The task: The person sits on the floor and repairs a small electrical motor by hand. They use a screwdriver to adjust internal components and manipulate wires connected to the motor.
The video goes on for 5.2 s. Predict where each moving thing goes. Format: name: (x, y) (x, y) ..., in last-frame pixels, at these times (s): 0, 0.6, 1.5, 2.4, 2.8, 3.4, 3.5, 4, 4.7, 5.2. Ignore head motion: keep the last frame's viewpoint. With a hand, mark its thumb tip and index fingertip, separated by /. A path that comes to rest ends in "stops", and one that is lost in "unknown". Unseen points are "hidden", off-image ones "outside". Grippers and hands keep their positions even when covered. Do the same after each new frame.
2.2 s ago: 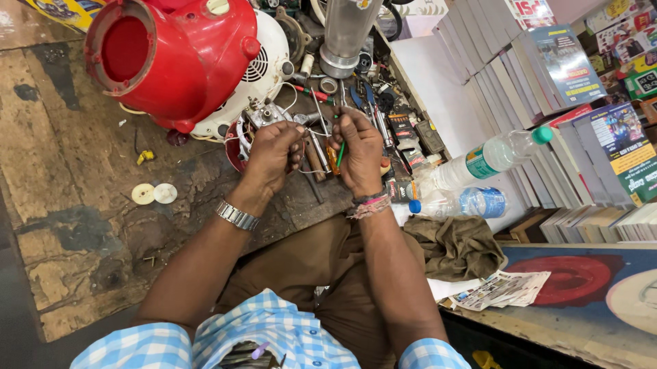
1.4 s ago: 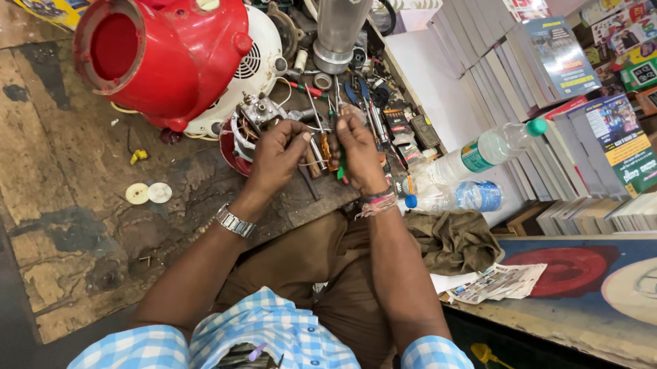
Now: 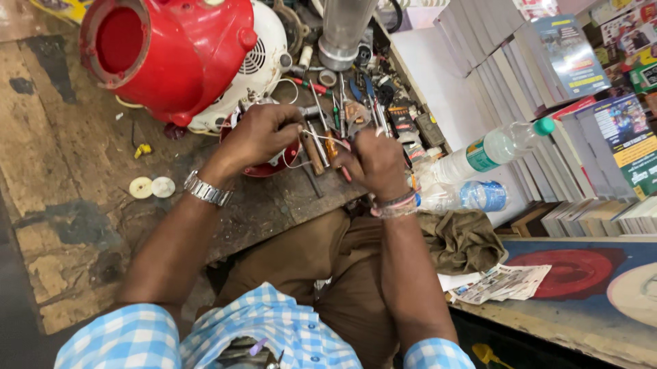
green-handled screwdriver: hidden hidden (343, 163) (337, 164) (332, 158) (326, 178) (323, 181) (336, 173) (355, 161) (355, 159)
thin white motor wire: (319, 136) (319, 138) (313, 136) (309, 136) (309, 135) (308, 135) (305, 136) (313, 137) (316, 137) (320, 139)
left hand: (295, 129)/(295, 127) (305, 142)/(308, 137) (301, 127)/(296, 127) (292, 127)/(297, 128) (295, 128)/(299, 128) (300, 134)/(301, 132) (302, 136)/(303, 136) (290, 134)/(294, 131) (286, 137)/(281, 123) (309, 150)/(309, 143)
right hand: (325, 161)/(357, 150) (314, 160)/(336, 151) (336, 133)/(321, 127) (328, 132)/(322, 118) (330, 120)/(326, 116) (321, 130)/(313, 144) (313, 134)/(305, 145) (367, 109)/(355, 129) (372, 109)/(364, 123) (350, 126)/(338, 116)

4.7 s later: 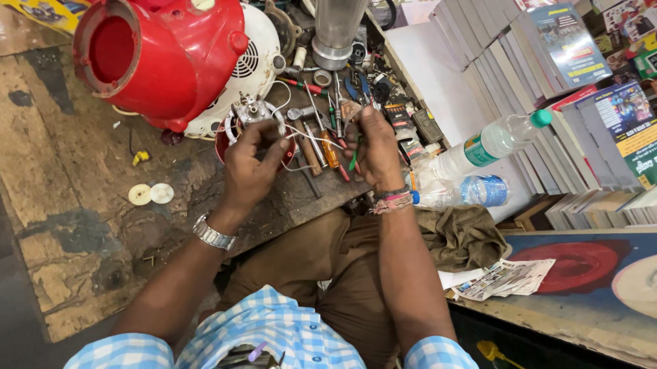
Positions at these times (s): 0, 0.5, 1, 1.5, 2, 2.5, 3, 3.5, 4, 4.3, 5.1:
green-handled screwdriver: (353, 160) (353, 158) (334, 167) (325, 172) (345, 153) hidden hidden hidden hidden hidden (328, 185)
left hand: (281, 139)/(277, 125) (306, 151)/(306, 143) (305, 145)/(304, 139) (294, 143)/(297, 136) (292, 142)/(295, 133) (285, 142)/(300, 127) (286, 142)/(299, 130) (286, 140)/(300, 129) (287, 144)/(298, 133) (294, 142)/(304, 132) (304, 136)/(305, 126)
right hand: (368, 107)/(360, 121) (346, 125)/(334, 115) (320, 138)/(312, 129) (314, 143)/(305, 131) (348, 122)/(341, 123) (299, 145)/(320, 130) (290, 150)/(319, 144) (298, 167)/(326, 160) (290, 154)/(311, 146) (298, 164)/(326, 147) (319, 130)/(314, 153)

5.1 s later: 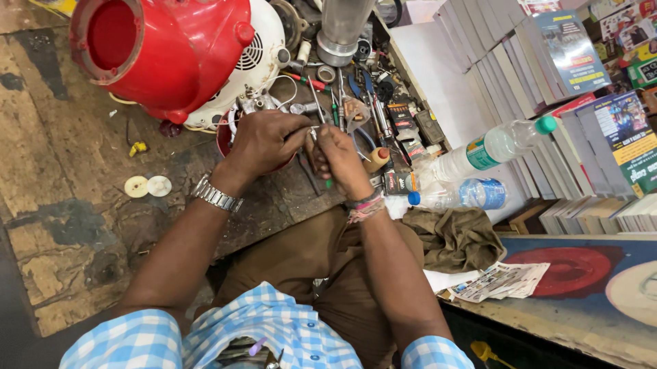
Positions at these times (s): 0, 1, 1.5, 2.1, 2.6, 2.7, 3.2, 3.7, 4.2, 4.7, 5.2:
green-handled screwdriver: (328, 182) (329, 167) (357, 147) (335, 160) (332, 154) (330, 168) (331, 175) (332, 181) (346, 171) (333, 179) (328, 162)
thin white motor wire: (313, 132) (302, 131) (311, 132) (310, 127) (305, 128) (306, 127) (296, 127) (301, 130) (310, 132) (307, 129) (298, 125)
left hand: (307, 133)/(308, 123) (285, 133)/(291, 137) (282, 131)/(286, 134) (304, 139)/(304, 134) (291, 131)/(294, 126) (291, 127)/(295, 123) (296, 141)/(301, 144) (298, 142)/(302, 140) (298, 137)/(295, 130) (304, 147)/(305, 142) (285, 126)/(288, 128)
right hand: (322, 127)/(316, 150) (316, 138)/(305, 127) (358, 108)/(350, 105) (327, 125)/(319, 120) (339, 119)/(330, 126) (327, 123)/(321, 133) (299, 138)/(307, 155) (313, 131)/(314, 150) (346, 115)/(343, 136) (330, 116)/(333, 145) (319, 126)/(301, 116)

